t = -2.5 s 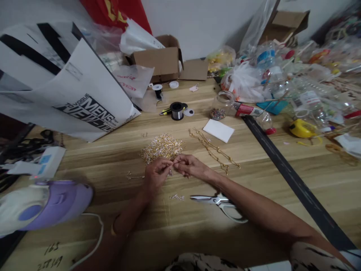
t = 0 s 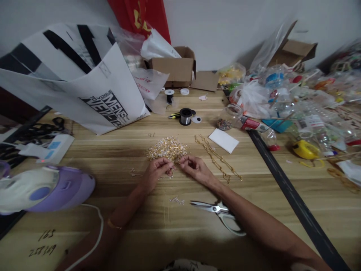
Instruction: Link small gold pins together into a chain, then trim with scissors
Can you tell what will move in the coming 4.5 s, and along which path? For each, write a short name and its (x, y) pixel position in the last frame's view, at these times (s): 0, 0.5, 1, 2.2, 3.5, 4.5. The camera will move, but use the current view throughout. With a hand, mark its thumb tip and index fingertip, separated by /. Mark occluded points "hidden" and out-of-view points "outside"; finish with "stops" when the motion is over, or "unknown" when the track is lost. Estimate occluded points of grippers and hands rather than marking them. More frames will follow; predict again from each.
left hand: (174, 164)/(173, 168) (175, 166)/(172, 171) (177, 173)/(176, 176) (176, 168)/(175, 174) (176, 170)/(176, 172) (177, 170)/(179, 172)
right hand: (180, 166)/(180, 165) (182, 169)/(180, 171) (180, 173)/(176, 173) (180, 171)/(177, 172) (179, 174)/(176, 175) (179, 169)/(180, 171)

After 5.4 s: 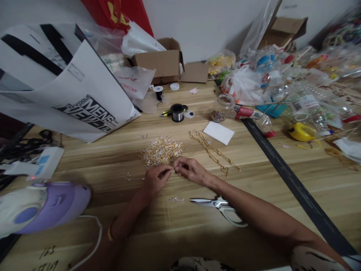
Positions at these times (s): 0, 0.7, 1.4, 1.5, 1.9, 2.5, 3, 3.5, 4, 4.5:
right hand: (176, 170)/(176, 172) (180, 163)/(175, 159) (177, 168)/(175, 171) (177, 168)/(176, 170) (177, 170)/(175, 173) (177, 168)/(176, 169) (178, 167)/(176, 169) (177, 166)/(177, 168) (177, 169)/(177, 171) (172, 173)/(173, 174)

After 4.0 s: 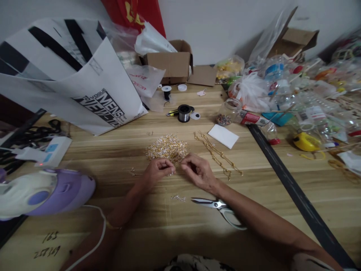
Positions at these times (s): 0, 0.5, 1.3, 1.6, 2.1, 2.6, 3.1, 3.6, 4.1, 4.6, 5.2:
small gold pin chain: (173, 172) (174, 172) (176, 170) (177, 170) (177, 171) (177, 170) (178, 169) (178, 169) (179, 169) (179, 170) (180, 172)
left hand: (177, 170)/(174, 171) (178, 169)/(175, 171) (179, 169)/(176, 170) (179, 170)/(177, 172) (178, 172)/(177, 175) (177, 173)/(179, 172) (177, 171)/(179, 169) (177, 170)/(177, 170) (180, 170)/(177, 170) (181, 173)/(179, 173) (183, 175)/(181, 174)

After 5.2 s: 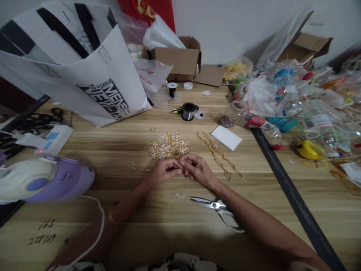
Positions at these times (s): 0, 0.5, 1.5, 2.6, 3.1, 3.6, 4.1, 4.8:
small gold pin chain: (182, 170) (180, 171) (176, 168) stops
left hand: (184, 173)/(182, 172) (184, 171)/(181, 174) (178, 164)/(177, 167) (176, 161)/(174, 163) stops

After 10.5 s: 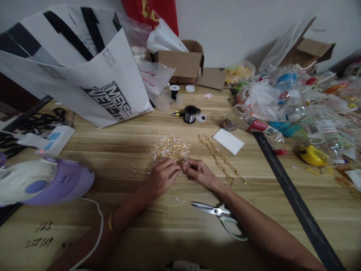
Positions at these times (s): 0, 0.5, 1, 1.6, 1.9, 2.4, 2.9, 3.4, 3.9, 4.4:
small gold pin chain: (181, 170) (181, 170) (181, 171) (181, 172) (180, 171) (178, 171) (176, 171) (174, 171) stops
left hand: (180, 171)/(181, 172) (181, 171)/(181, 173) (181, 169)/(179, 171) (181, 166)/(179, 174) (182, 167)/(179, 171) (181, 165)/(177, 169) (178, 161)/(174, 166) (177, 161)/(171, 165) stops

